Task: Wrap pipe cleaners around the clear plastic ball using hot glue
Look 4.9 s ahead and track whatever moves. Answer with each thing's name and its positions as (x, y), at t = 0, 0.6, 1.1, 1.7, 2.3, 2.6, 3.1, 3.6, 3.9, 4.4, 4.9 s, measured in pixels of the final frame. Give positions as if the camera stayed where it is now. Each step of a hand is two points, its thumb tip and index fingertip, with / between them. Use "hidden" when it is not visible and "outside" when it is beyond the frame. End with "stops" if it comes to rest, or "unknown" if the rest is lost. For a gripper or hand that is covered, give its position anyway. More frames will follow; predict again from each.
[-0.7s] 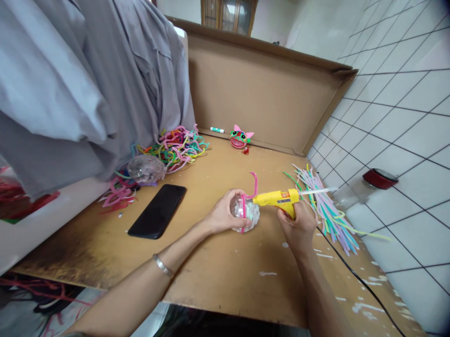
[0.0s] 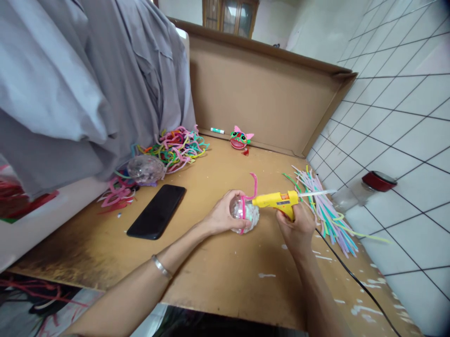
clear plastic ball: (245, 214) (244, 213) (245, 213) (244, 213) (242, 209) (239, 207) (240, 208) (241, 211) stops
yellow hot glue gun: (281, 201) (283, 200) (281, 200) (282, 198) (289, 205) (282, 203) (285, 206) (289, 210) stops
left hand: (248, 225)/(245, 198) (248, 225)/(245, 198) (248, 224)/(245, 198) (248, 225)/(245, 197) (246, 218)/(241, 193) (243, 216)/(240, 191) (243, 220)/(241, 193) (244, 221)/(243, 196) stops
right hand: (284, 209)/(286, 217) (285, 208)/(286, 214) (283, 209)/(284, 215) (278, 208)/(286, 215) (287, 206)/(294, 211) (285, 205)/(289, 201) (256, 192)/(257, 197) (257, 207)/(253, 208) (259, 211)/(254, 210) (257, 215)/(252, 212) (257, 215)/(251, 213)

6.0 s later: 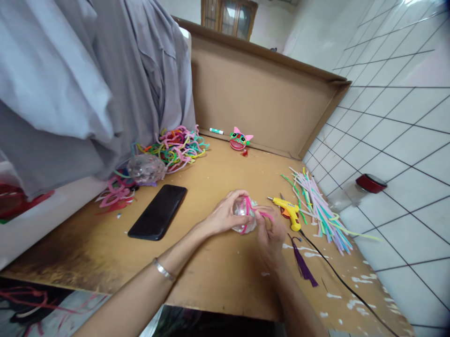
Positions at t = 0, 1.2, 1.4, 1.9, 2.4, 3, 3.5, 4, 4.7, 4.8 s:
left hand: (251, 220)/(248, 198) (251, 216)/(250, 200) (252, 227)/(250, 200) (247, 228)/(250, 199) (246, 227)/(249, 200) (246, 233)/(252, 203) stops
right hand: (259, 215)/(253, 214) (259, 214)/(254, 213) (259, 213)/(254, 214) (259, 213)/(253, 212) (258, 213)/(252, 208) (260, 212)/(252, 211) (263, 212)/(258, 213) (266, 217)/(265, 220) (271, 221)/(268, 230) (270, 222)/(267, 231)

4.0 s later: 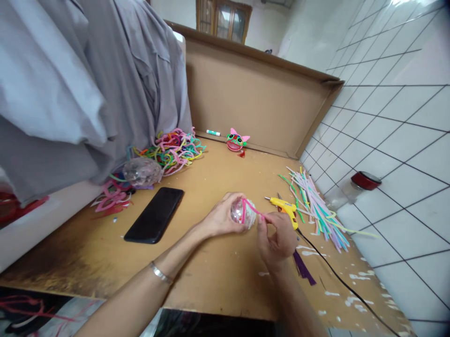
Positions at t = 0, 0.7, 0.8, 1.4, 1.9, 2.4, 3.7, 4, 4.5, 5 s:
yellow hot glue gun: (288, 208) (288, 208) (288, 208) (288, 208) (288, 208) (288, 208) (289, 197) (280, 204) stops
right hand: (261, 217)/(260, 220) (267, 220)/(264, 229) (266, 222)/(263, 230) (265, 220)/(264, 219) (267, 225)/(264, 223) (263, 228)/(259, 221) (282, 202)/(291, 206) (276, 209)/(283, 214) (279, 209)/(282, 208) (278, 209)/(282, 213)

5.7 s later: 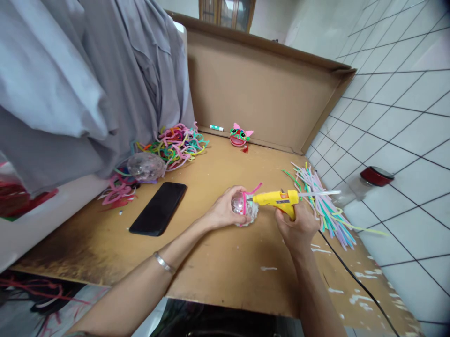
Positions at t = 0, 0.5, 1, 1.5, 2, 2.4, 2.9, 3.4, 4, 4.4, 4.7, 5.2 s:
yellow hot glue gun: (281, 199) (281, 200) (281, 199) (280, 200) (282, 199) (280, 199) (280, 199) (281, 200) (281, 199) (282, 199) (287, 198) (299, 198)
right hand: (282, 206)/(286, 210) (283, 206)/(286, 210) (282, 207)/(285, 208) (283, 207)/(285, 209) (284, 207)/(286, 209) (283, 207)/(285, 209) (283, 207)/(285, 208) (284, 208)/(284, 208) (284, 207)/(284, 206) (284, 207)/(285, 206) (285, 206)/(289, 210) (291, 200)/(299, 208)

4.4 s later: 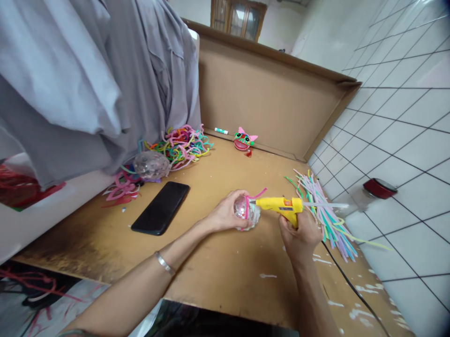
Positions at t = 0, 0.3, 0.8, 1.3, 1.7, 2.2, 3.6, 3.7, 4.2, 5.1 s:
pink pipe cleaner: (248, 198) (248, 197) (249, 199) (252, 201) (255, 204) (255, 205) stops
yellow hot glue gun: (285, 206) (289, 205) (301, 205) (293, 208) (300, 215) stops
right hand: (286, 214)/(287, 213) (287, 213)/(291, 217) (292, 207)/(301, 216) (298, 208)/(299, 202) (268, 212)/(272, 195) (269, 209)/(262, 209) (265, 210)/(261, 211) stops

